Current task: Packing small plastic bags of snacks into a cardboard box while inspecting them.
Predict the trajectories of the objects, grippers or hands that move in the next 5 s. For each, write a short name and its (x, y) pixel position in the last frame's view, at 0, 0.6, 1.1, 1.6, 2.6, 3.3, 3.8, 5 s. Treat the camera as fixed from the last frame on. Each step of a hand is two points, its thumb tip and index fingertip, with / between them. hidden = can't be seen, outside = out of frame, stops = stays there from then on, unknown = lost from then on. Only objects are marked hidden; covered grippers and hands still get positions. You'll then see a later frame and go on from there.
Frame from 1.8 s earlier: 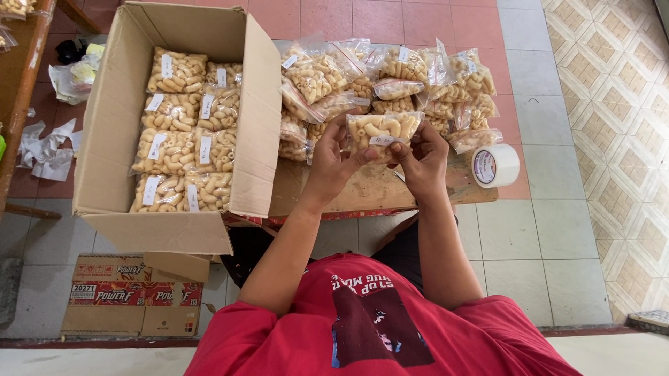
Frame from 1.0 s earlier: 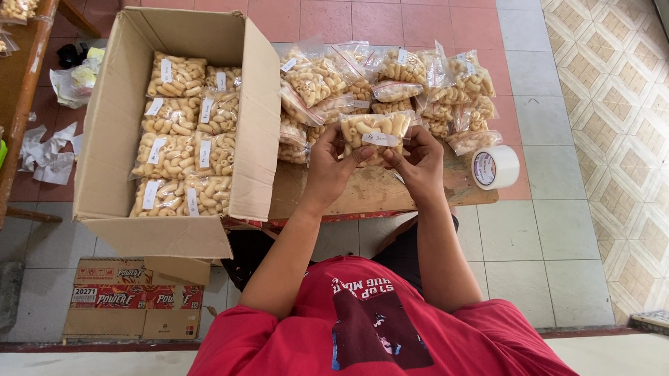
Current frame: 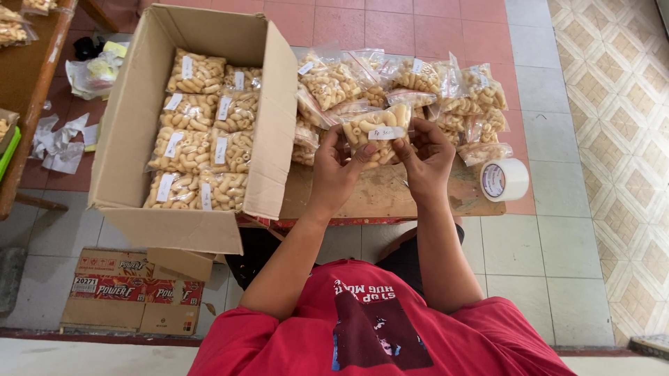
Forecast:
labelled clear bag of macaroni snacks: (377, 134) (292, 115) (233, 85) (233, 75) (242, 83) (231, 78) (243, 76) (243, 76)
left hand: (373, 144)/(361, 129) (287, 137)/(230, 102) (231, 111)/(203, 78) (237, 108)/(203, 73) (245, 115)/(226, 94) (237, 99)/(220, 71) (325, 128)/(307, 80) (341, 184)/(333, 165)
right hand: (396, 140)/(405, 123) (311, 109)/(316, 78) (229, 76)/(221, 46) (220, 57)/(214, 49) (235, 82)/(234, 78) (211, 61)/(208, 58) (329, 80)/(323, 76) (350, 182)/(350, 177)

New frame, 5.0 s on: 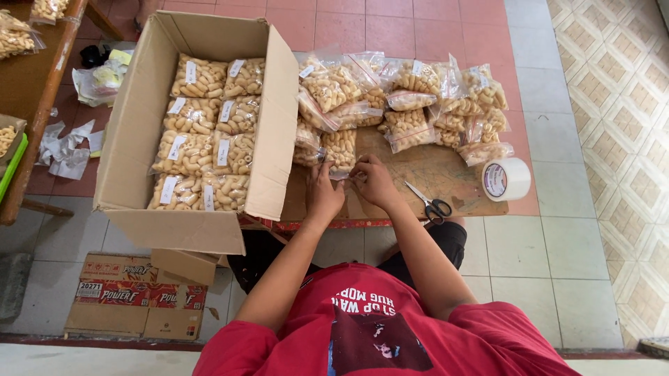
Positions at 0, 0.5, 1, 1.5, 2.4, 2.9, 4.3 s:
labelled clear bag of macaroni snacks: (339, 150) (365, 168) (372, 177) (371, 181) (372, 181) (374, 177) (389, 165)
left hand: (343, 183)/(335, 164) (359, 168)/(354, 167) (363, 172)/(363, 174) (363, 171)/(363, 173) (369, 173)/(369, 171) (374, 167)/(372, 166) (386, 171)/(368, 142)
right hand: (352, 181)/(351, 176) (380, 164)/(383, 159) (388, 172)/(396, 157) (381, 177)/(387, 172) (387, 176)/(389, 173) (384, 173)/(384, 166) (391, 171)/(393, 143)

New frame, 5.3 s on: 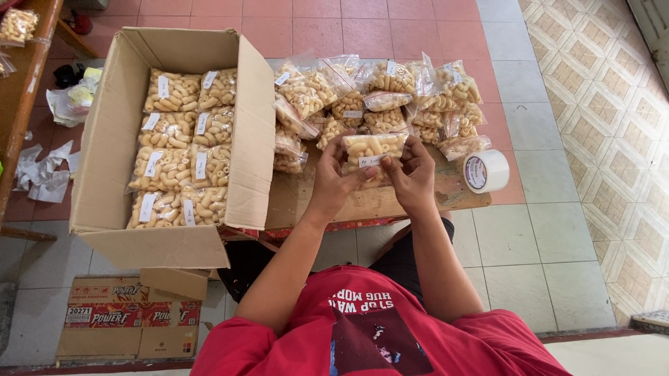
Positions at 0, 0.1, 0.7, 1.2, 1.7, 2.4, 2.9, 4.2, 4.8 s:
labelled clear bag of macaroni snacks: (373, 157) (377, 154) (377, 153) (372, 150) (372, 151) (364, 157) (359, 153) (167, 161) (136, 187)
left hand: (381, 171)/(357, 134) (376, 165)/(361, 145) (380, 164)/(362, 137) (369, 161)/(358, 140) (370, 161)/(357, 145) (361, 158)/(348, 136) (351, 152)/(343, 136) (162, 169)/(120, 151) (149, 204)/(99, 191)
right hand: (383, 157)/(390, 138) (386, 154)/(392, 136) (381, 160)/(387, 143) (369, 172)/(381, 148) (370, 170)/(379, 150) (373, 158)/(374, 151) (365, 150)/(369, 142) (175, 149)/(188, 139) (121, 171)/(132, 162)

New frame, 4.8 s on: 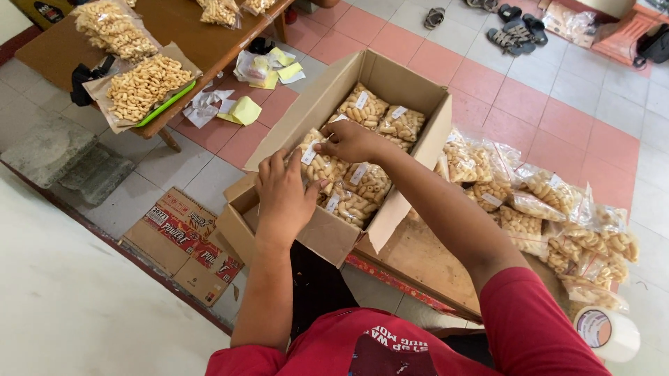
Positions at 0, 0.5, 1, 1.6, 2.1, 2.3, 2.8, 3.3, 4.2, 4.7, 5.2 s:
labelled clear bag of macaroni snacks: (319, 162) (305, 172) (306, 175) (306, 177) (311, 177) (327, 184) stops
labelled clear bag of macaroni snacks: (522, 230) (522, 230) (522, 230) (522, 230) (522, 230) (522, 230) (522, 230) (522, 230) (508, 250) (503, 275) (476, 270)
left hand: (325, 181)/(298, 152) (305, 188)/(297, 174) (303, 189)/(295, 178) (304, 189)/(295, 181) (309, 187)/(299, 178) (334, 181)/(319, 162) (501, 247)/(496, 222) (480, 243)/(468, 220) (512, 276)/(497, 247) (507, 263)/(502, 261) (481, 266)/(476, 264)
right hand: (317, 145)/(321, 141) (313, 183)/(302, 148) (315, 188)/(301, 162) (313, 190)/(295, 171) (316, 189)/(297, 170) (335, 183)/(320, 159) (519, 218)/(525, 201) (487, 250)/(494, 236) (514, 270)/(515, 267) (535, 273)/(551, 267) (491, 274)/(493, 270)

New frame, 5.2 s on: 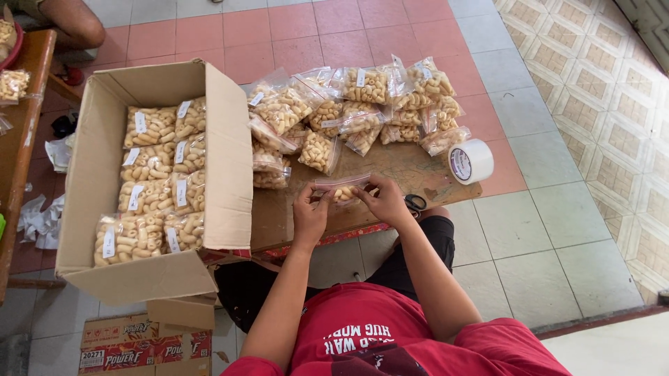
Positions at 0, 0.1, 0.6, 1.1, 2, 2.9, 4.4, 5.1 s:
labelled clear bag of macaroni snacks: (343, 193) (344, 195) (340, 196) (336, 193) (334, 178) (334, 177) (337, 164) (335, 167)
left hand: (335, 190)/(331, 191) (339, 193)/(328, 186) (332, 196)/(330, 195) (330, 194)/(329, 193) (329, 176)/(327, 179) (330, 174)/(327, 171) (331, 160)/(328, 152) (337, 162)/(319, 141)
right hand: (355, 188)/(355, 183) (349, 194)/(356, 188) (352, 196)/(352, 189) (343, 191)/(347, 186) (336, 171)/(337, 174) (348, 168)/(343, 173) (340, 156)/(341, 149) (334, 161)/(330, 149)

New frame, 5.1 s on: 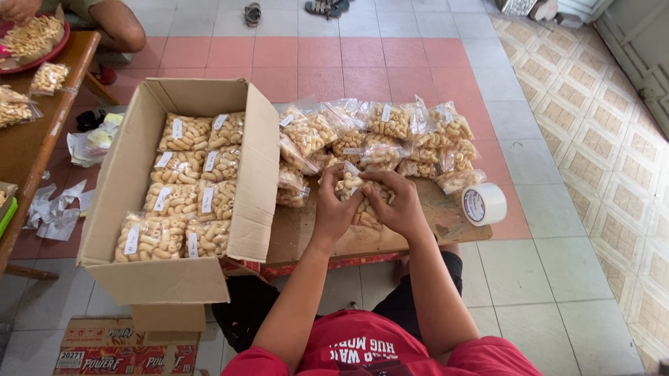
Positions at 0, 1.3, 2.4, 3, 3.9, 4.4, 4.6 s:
labelled clear bag of macaroni snacks: (361, 193) (359, 183) (357, 179) (362, 183) (354, 173) (356, 177) (359, 180)
left hand: (365, 189)/(350, 167) (356, 176)/(348, 169) (359, 187)/(346, 167) (361, 189)/(350, 173) (358, 186)/(344, 166) stops
right hand: (364, 187)/(361, 176) (362, 189)/(373, 158) (363, 189)/(368, 173) (378, 179)/(374, 176) (366, 187)/(367, 175) (366, 188)/(369, 176) (372, 186)/(377, 162)

